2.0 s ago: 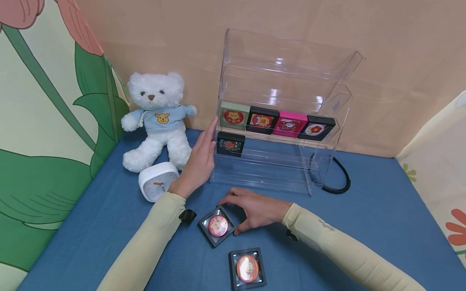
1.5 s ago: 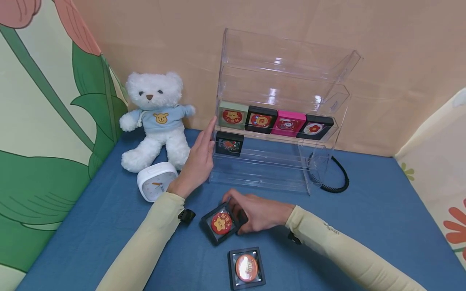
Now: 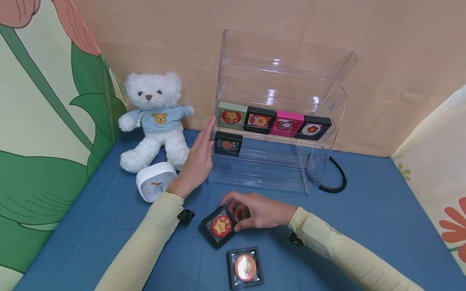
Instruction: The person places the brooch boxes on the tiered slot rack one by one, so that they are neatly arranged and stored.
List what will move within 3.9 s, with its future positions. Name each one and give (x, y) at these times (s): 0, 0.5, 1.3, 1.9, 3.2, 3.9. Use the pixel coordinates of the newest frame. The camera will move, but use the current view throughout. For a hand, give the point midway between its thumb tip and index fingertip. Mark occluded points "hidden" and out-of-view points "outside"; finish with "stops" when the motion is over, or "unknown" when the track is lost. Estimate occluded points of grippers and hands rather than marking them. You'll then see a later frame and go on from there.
black brooch box with red and yellow star badge: (221, 225) (227, 223) (244, 194) (260, 162) (255, 146) (254, 147)
right hand: (224, 216) (232, 213) (255, 192) (272, 163) (262, 148) (261, 148)

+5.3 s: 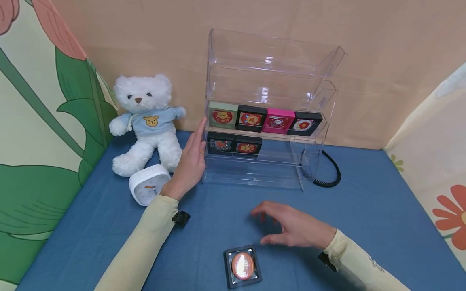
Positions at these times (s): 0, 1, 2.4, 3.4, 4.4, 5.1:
black brooch box with orange thumbs-up badge: (242, 266) (242, 266) (244, 268) (246, 272) (258, 240) (268, 214)
right hand: (252, 227) (254, 258) (251, 264) (253, 263) (266, 234) (277, 213)

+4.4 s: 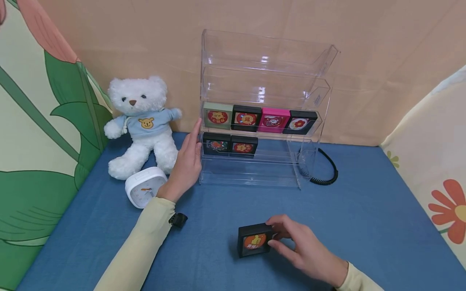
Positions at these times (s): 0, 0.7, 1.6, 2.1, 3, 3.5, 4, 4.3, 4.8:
black brooch box with orange thumbs-up badge: (255, 240) (265, 214) (272, 172) (276, 153) (271, 145) stops
right hand: (264, 234) (274, 213) (284, 173) (286, 153) (279, 144) (277, 147) (283, 146) (299, 152) (325, 161)

